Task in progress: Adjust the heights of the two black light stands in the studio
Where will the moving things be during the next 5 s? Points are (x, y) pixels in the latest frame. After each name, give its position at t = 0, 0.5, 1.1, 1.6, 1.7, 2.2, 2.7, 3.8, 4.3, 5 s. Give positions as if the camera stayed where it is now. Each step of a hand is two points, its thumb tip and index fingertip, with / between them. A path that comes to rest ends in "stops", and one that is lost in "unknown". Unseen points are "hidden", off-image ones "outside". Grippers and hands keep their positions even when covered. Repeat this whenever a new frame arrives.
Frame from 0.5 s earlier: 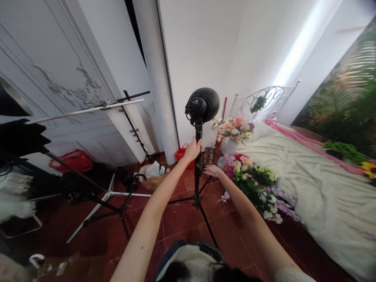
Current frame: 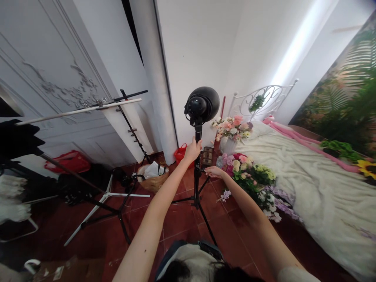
black light stand with round lamp head: (198, 152) (198, 152) (198, 152) (198, 153) (197, 153) (197, 152) (197, 150) (197, 133) stops
left hand: (202, 141)/(200, 139) (202, 141)/(199, 139) (202, 141)/(200, 139) (202, 141)/(200, 139) (202, 141)/(200, 140) (190, 142)/(196, 144) (186, 159)/(187, 161) (202, 160)/(200, 166) stops
right hand: (204, 170)/(205, 170) (202, 163)/(204, 168) (205, 162)/(203, 166) (207, 164)/(205, 168) (207, 164)/(205, 167) (208, 163)/(203, 162) (193, 169)/(195, 168) (193, 135)/(196, 130) (206, 171)/(203, 164) (205, 169)/(202, 167)

